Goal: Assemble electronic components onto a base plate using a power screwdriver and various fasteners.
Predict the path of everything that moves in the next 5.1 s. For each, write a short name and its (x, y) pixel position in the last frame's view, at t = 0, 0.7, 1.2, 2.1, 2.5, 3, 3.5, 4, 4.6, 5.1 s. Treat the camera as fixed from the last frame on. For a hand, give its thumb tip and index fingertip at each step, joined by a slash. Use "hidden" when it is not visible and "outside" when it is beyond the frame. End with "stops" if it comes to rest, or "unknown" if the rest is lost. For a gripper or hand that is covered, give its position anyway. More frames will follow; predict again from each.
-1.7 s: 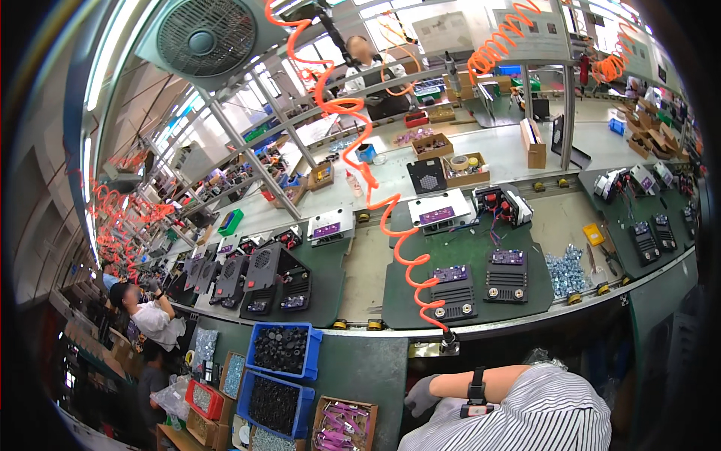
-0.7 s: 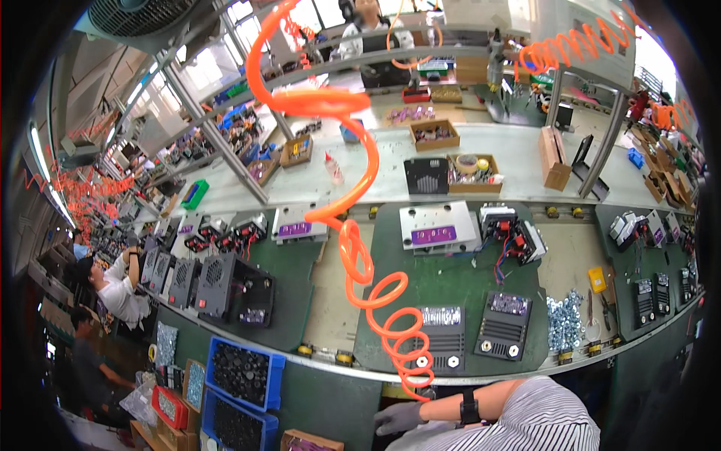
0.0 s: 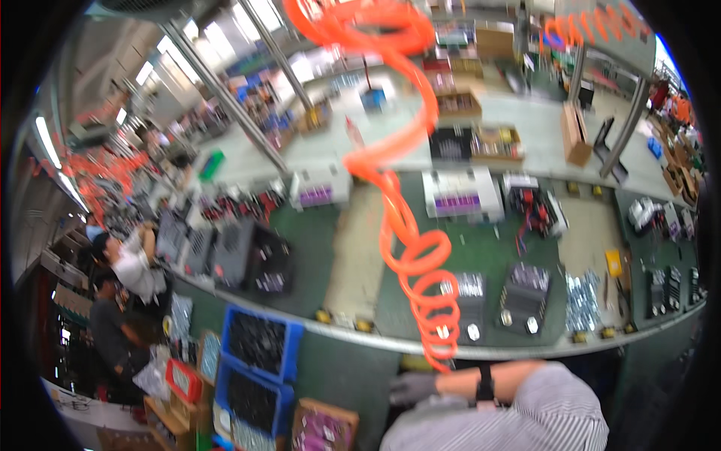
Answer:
left hand: (330, 446)/(334, 447) outside outside stops
right hand: (391, 402)/(389, 399) (376, 412)/(380, 410) (371, 391)/(376, 395) (367, 381)/(370, 389) stops

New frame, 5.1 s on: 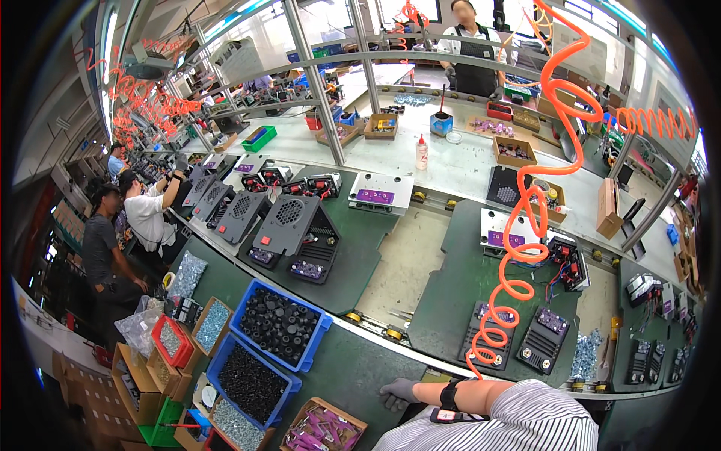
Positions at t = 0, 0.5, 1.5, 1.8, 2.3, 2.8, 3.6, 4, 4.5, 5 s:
cardboard box of purple parts: (322, 430) (322, 430) (322, 430) (322, 430) (322, 430) (322, 432) (280, 418) (234, 384) (232, 361) (225, 366)
left hand: outside outside outside outside outside outside (293, 449)/(277, 441) (243, 418)/(239, 411) (230, 387)/(223, 388) (324, 437)/(330, 439)

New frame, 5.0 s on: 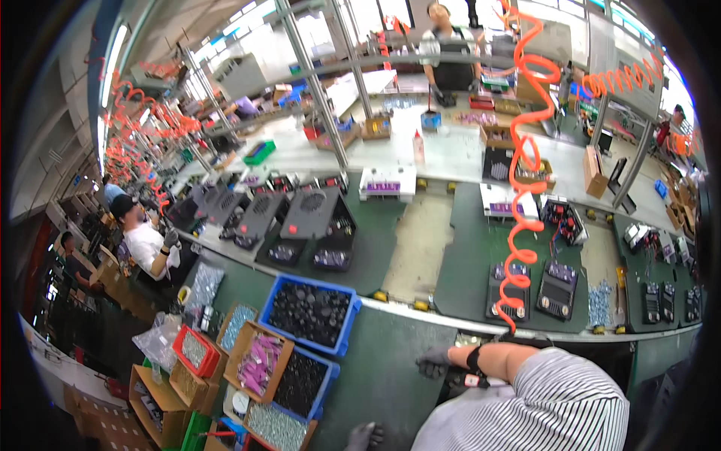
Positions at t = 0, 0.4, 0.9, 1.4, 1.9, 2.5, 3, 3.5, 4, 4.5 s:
left hand: (367, 421)/(373, 423) (366, 420)/(375, 420) (368, 421)/(376, 420) (371, 422)/(377, 419) (369, 421)/(377, 419) (366, 420)/(372, 421) (394, 410)/(385, 417) (413, 397)/(403, 406) (398, 404)/(383, 412) (393, 413)/(380, 416)
right hand: (417, 366)/(421, 375) (417, 362)/(422, 372) (419, 362)/(424, 372) (419, 360)/(425, 370) (419, 359)/(424, 369) (489, 362)/(484, 366) (582, 299)/(580, 304) (578, 303)/(578, 312) (579, 305)/(580, 311) (574, 321)/(578, 329)

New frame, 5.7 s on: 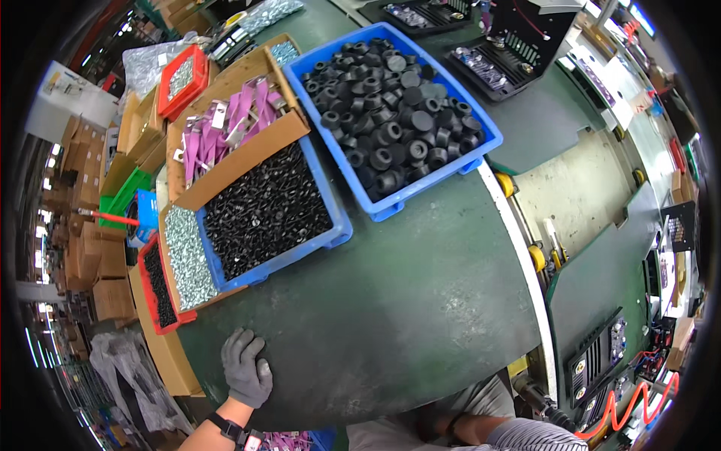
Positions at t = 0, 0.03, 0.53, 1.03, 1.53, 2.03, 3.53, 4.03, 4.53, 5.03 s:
left hand: (266, 359)/(259, 343) (266, 360)/(259, 343) (267, 361)/(257, 341) (268, 360)/(257, 341) (267, 362)/(256, 344) (261, 354)/(256, 339) (269, 351)/(263, 335) (394, 343)/(402, 329) (415, 309)/(419, 293) (420, 310)/(424, 298)

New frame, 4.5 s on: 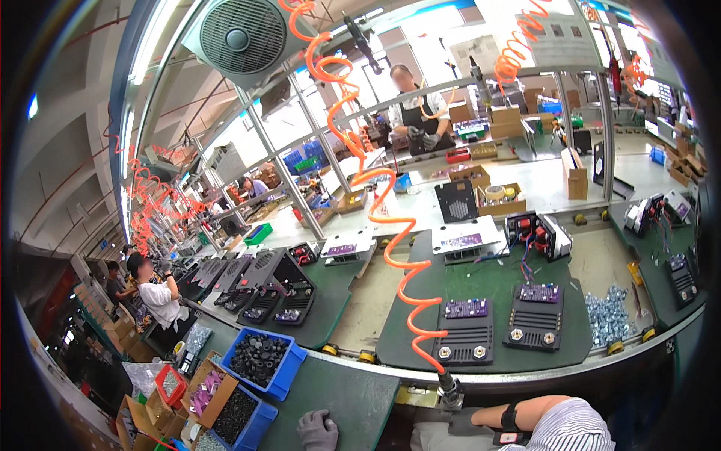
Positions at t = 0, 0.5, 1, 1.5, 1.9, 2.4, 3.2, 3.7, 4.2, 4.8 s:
green pallet carrying components: (484, 284) (484, 284) (484, 284) (484, 284) (484, 284) (484, 284) (484, 284) (490, 293) (470, 299) (432, 303)
heatsink circuit assembly with wires: (539, 235) (539, 235) (539, 235) (539, 235) (539, 235) (539, 235) (539, 235) (539, 235) (539, 235) (490, 241)
left hand: (331, 423)/(326, 415) (330, 420)/(326, 414) (329, 421)/(325, 416) outside outside outside outside (359, 425)/(352, 413) (390, 385)/(380, 366) (388, 386)/(380, 372)
right hand: (450, 430)/(450, 425) (440, 428)/(449, 421) (478, 415)/(491, 412) (436, 446)/(447, 436) outside outside (467, 449)/(475, 441) (577, 330)/(589, 324) (562, 338)/(576, 328) (515, 264)/(525, 241)

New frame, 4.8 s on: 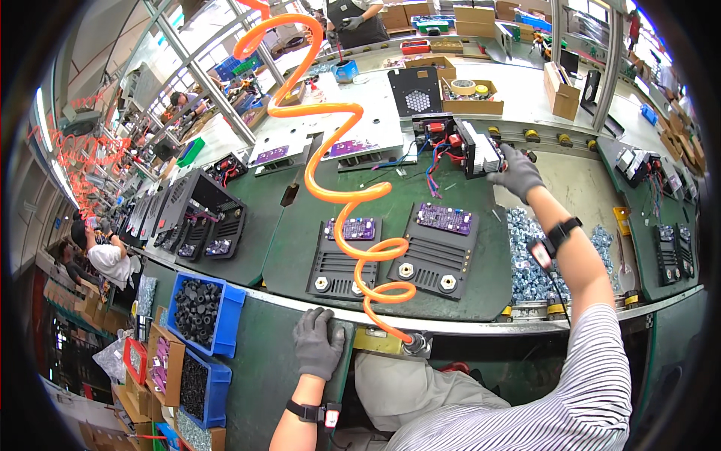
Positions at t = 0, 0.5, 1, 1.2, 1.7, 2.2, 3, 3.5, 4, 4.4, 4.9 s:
pneumatic screwdriver: (416, 343) (416, 343) (416, 343) (416, 343) (416, 343) (416, 343) (416, 343) (413, 340) (423, 345) (367, 229) (354, 189)
left hand: (341, 331)/(329, 314) (342, 328)/(331, 314) (339, 327)/(330, 314) (339, 327)/(330, 314) (340, 330)/(332, 315) (341, 344)/(334, 329) (342, 341)/(337, 328) (323, 307)/(308, 285) (315, 303)/(298, 288) stops
right hand: (493, 178)/(505, 151) (495, 184)/(496, 164) (525, 240)/(531, 226) (533, 237)/(532, 230) (552, 235)/(548, 229) (505, 241)/(496, 238) (537, 241)/(532, 234) (428, 360)/(433, 326) (421, 360)/(417, 334) (372, 257)/(366, 215) (342, 202)/(340, 172)

